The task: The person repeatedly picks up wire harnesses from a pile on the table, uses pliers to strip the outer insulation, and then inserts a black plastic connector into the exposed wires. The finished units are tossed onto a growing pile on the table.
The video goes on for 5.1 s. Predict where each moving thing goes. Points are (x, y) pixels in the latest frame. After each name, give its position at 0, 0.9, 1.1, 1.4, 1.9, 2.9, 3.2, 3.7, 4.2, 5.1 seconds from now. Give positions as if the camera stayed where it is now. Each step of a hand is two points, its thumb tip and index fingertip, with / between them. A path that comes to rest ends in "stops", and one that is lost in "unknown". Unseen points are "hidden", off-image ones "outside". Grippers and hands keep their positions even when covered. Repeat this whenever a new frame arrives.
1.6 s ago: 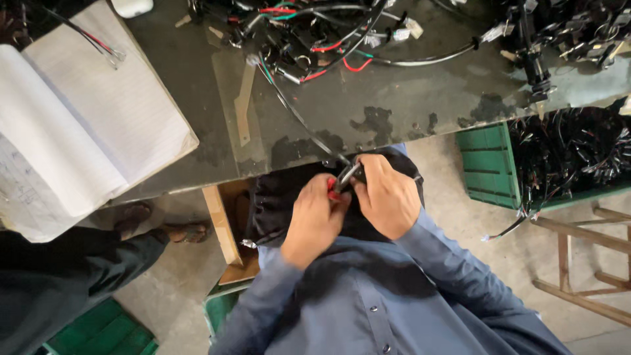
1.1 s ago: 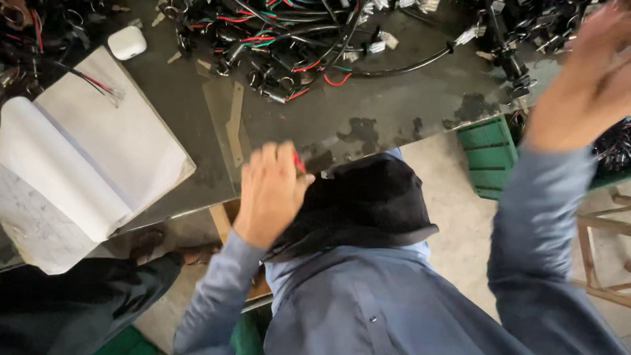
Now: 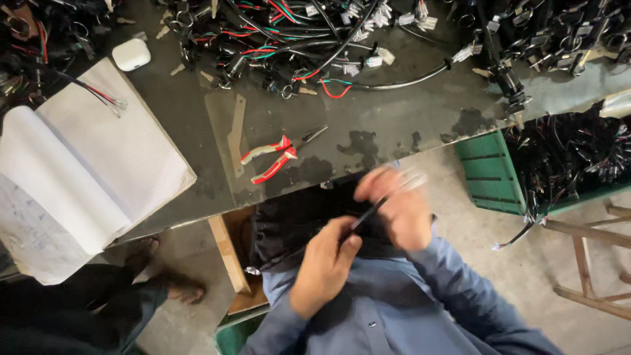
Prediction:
red and cream long-nose pliers: (286, 151) (286, 151) (286, 151) (286, 151) (286, 151) (295, 170) (329, 231) (332, 224) (334, 221) (340, 223)
black key-switch wire harness 2: (367, 214) (284, 165) (291, 174) (276, 171) (282, 199) (331, 143) (314, 158) (305, 167) (304, 164) (312, 176)
left hand: (353, 237)/(348, 227) (319, 211)/(304, 191) (325, 215)/(314, 196) (322, 214)/(309, 194) (340, 233)/(339, 211) (299, 176)/(289, 167) (343, 243)/(338, 231) (338, 233)/(328, 222) (344, 228)/(332, 221) (348, 231)/(336, 223)
right hand: (393, 199)/(385, 196) (332, 227)/(328, 218) (333, 228)/(334, 206) (332, 227)/(331, 211) (344, 233)/(346, 218) (360, 198)/(360, 183) (359, 218)/(350, 197) (350, 213)/(344, 193) (353, 208)/(353, 185) (343, 224)/(349, 197)

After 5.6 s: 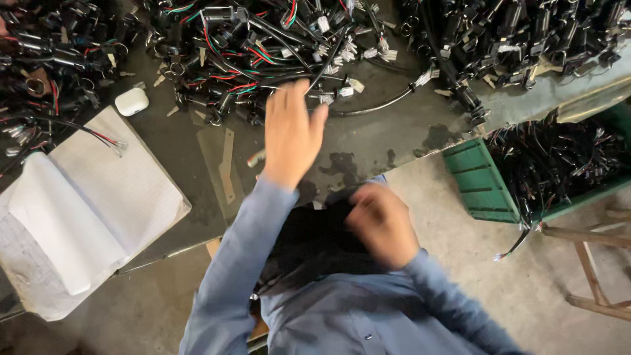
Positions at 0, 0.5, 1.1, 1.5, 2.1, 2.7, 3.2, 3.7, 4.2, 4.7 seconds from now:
black key-switch wire harness 3: hidden (360, 194) (349, 219) (254, 219) (283, 204) (295, 197) (287, 195) (291, 204) (285, 210) (300, 205)
left hand: (323, 111)/(306, 84) (325, 219)/(327, 224) (335, 240)/(336, 250) (264, 223)/(284, 231) (317, 231)/(310, 220) (318, 230)/(308, 213) (316, 228)/(304, 212) (337, 236)/(336, 224) (330, 237)/(332, 228) (333, 241)/(326, 218)
right hand: (357, 217)/(360, 202) (402, 184)/(376, 192) (391, 180)/(373, 191) (316, 257)/(320, 258) (323, 247)/(316, 246) (325, 242)/(324, 236) (323, 240)/(326, 226) (340, 241)/(342, 228) (333, 246)/(340, 234) (343, 240)/(340, 232)

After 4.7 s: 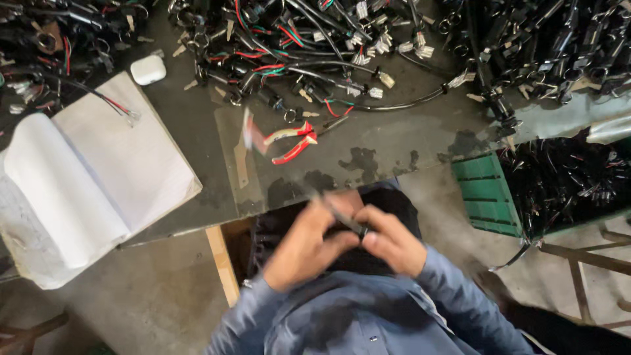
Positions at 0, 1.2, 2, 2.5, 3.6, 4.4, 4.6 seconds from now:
red and cream long-nose pliers: (307, 134) (330, 240) (335, 239) (329, 252) (293, 179) stops
black key-switch wire harness 3: (320, 200) (307, 184) (311, 198) (303, 203) hidden hidden hidden
black key-switch wire harness 4: (380, 107) (380, 107) (380, 107) (380, 107) (335, 157) (365, 226) (353, 224)
left hand: (351, 242)/(346, 217) (331, 250)/(322, 241) (346, 240)/(339, 226) (338, 258)/(326, 251) (335, 218)/(326, 194) (354, 245)/(352, 243) (343, 243)/(345, 256)
right hand: (363, 242)/(358, 233) (349, 231)/(344, 212) (352, 245)/(354, 228) (337, 249)/(340, 229) (383, 204)/(382, 192) (400, 190)/(383, 201) (412, 202)/(391, 180)

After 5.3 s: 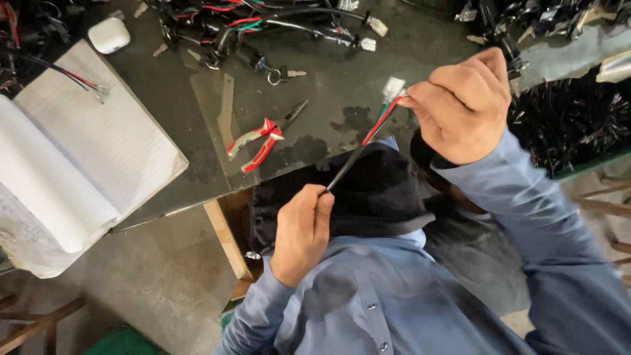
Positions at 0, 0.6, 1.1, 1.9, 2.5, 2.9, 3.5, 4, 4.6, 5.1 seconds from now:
red and cream long-nose pliers: (271, 131) (271, 131) (271, 131) (271, 131) (271, 131) (271, 131) (312, 198) (329, 190) (323, 199) (328, 196)
black key-switch wire harness 4: (345, 170) (222, 184) (258, 144) (244, 175) (254, 185) (263, 187) (305, 142) (288, 157) stops
left hand: (325, 195)/(323, 199) (245, 189)/(267, 185) (322, 189)/(310, 170) (312, 195)/(302, 174) (322, 194)/(324, 185) (332, 204)/(334, 195) (321, 214)/(317, 202) (338, 206)/(331, 195) (330, 205)/(320, 201) (342, 196)/(334, 187)
right hand: (390, 108)/(404, 99) (336, 191)/(324, 192) (332, 199)/(327, 179) (323, 204)/(327, 178) (327, 202)/(332, 186) (336, 205)/(339, 208) (348, 186)/(343, 170) (345, 191)/(337, 164) (344, 183)/(339, 166) (338, 189)/(341, 170)

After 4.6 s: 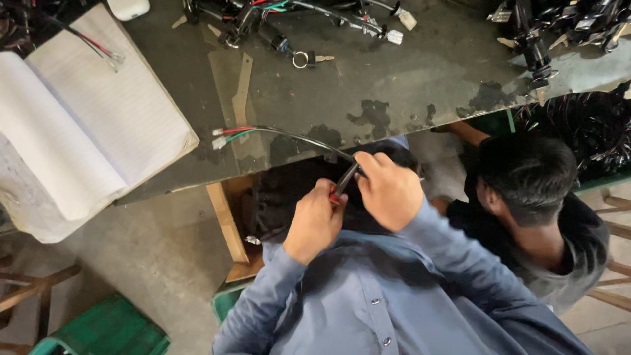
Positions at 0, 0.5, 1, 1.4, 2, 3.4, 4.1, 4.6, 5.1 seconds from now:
red and cream long-nose pliers: (337, 191) (344, 189) (339, 195) (316, 132) (314, 72) stops
black key-switch wire harness 4: (308, 140) (311, 144) (302, 143) (560, 102) hidden hidden hidden hidden hidden
black key-switch wire harness 5: hidden hidden hidden hidden hidden (245, 148) (303, 131) (297, 137) (278, 153)
left hand: (342, 198)/(332, 193) (356, 190)/(349, 179) (350, 201)/(338, 192) (327, 150)/(306, 123) (315, 9)/outside (261, 160)/(284, 172) (336, 177)/(336, 154) (339, 180)/(329, 162) (339, 185)/(330, 164)
right hand: (359, 177)/(356, 158) (355, 182)/(360, 163) (347, 185)/(353, 166) (504, 100)/(553, 86) (352, 182)/(355, 173) (341, 193)/(331, 186) (348, 195)/(339, 173) (341, 196)/(345, 167) (347, 198)/(341, 169)

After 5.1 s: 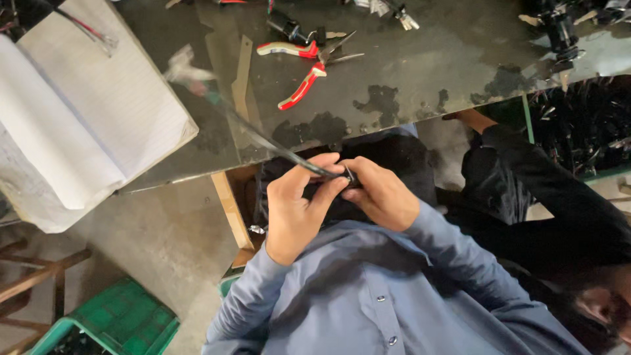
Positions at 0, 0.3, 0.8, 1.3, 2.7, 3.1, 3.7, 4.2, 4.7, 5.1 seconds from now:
red and cream long-nose pliers: (315, 61) (315, 61) (315, 61) (315, 61) (336, 187) (338, 187) (340, 195) (324, 170) (308, 84) (308, 84)
black key-switch wire harness 5: (276, 149) (276, 158) (281, 180) (274, 167) (315, 131) (311, 130) (290, 198) (336, 4) hidden hidden
black key-switch wire harness 6: (284, 24) (284, 24) (284, 24) (284, 24) (284, 24) (284, 24) (284, 24) (284, 24) outside (369, 175)
left hand: (339, 182)/(330, 160) (346, 184)/(335, 164) (350, 192)/(351, 174) (346, 191)/(353, 183) (339, 197)/(331, 186) (343, 197)/(333, 190) (349, 186)/(344, 171) (330, 178)/(316, 170) outside (359, 185)/(363, 181)
right hand: (348, 195)/(342, 165) (348, 193)/(341, 159) (351, 198)/(353, 180) (354, 190)/(355, 197) (358, 181)/(357, 157) (363, 177)/(359, 154) (371, 228)/(362, 200) (472, 84)/(495, 66) (349, 192)/(352, 182) (416, 128)/(376, 139)

